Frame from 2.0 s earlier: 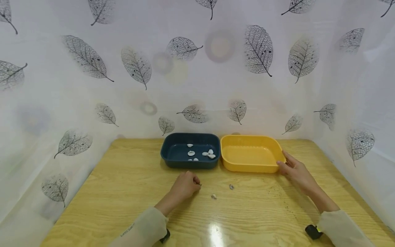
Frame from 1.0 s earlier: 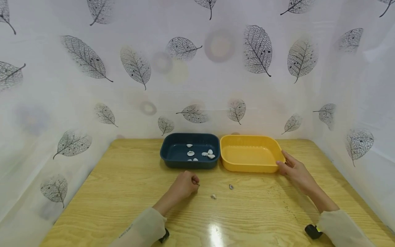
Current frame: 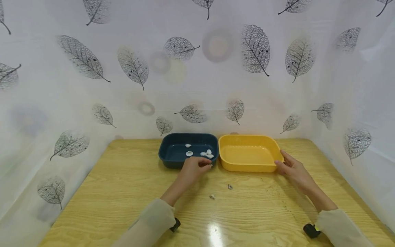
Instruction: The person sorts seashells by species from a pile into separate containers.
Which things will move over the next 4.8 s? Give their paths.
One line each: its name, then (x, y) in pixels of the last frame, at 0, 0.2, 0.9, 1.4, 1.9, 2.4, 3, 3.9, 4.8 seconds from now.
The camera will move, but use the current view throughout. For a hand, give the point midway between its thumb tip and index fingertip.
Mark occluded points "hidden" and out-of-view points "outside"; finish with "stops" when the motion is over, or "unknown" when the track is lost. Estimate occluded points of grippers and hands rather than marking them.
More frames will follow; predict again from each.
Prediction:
small dark seashell: (212, 165) (214, 161) (227, 146) (226, 147) (225, 149) stops
left hand: (212, 165) (215, 161) (228, 146) (232, 144) (228, 148) (218, 169) (213, 187) (211, 198) (213, 198)

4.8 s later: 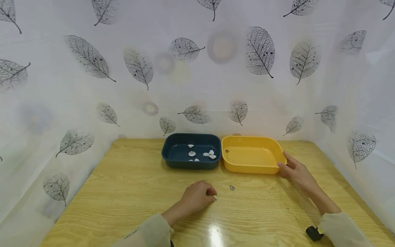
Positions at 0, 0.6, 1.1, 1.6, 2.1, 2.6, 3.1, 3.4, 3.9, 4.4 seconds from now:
small pale spiral seashell: (215, 198) (216, 199) (217, 195) (224, 170) (228, 153) (231, 148) (235, 163) stops
left hand: (215, 199) (215, 200) (216, 197) (224, 171) (229, 153) (232, 149) (232, 148) (233, 153) (231, 170) (230, 185)

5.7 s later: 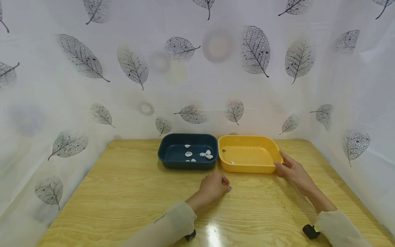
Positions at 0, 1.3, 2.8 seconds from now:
small gray spiral seashell: (230, 187) (228, 182) (232, 147)
left hand: (230, 188) (228, 183) (233, 147)

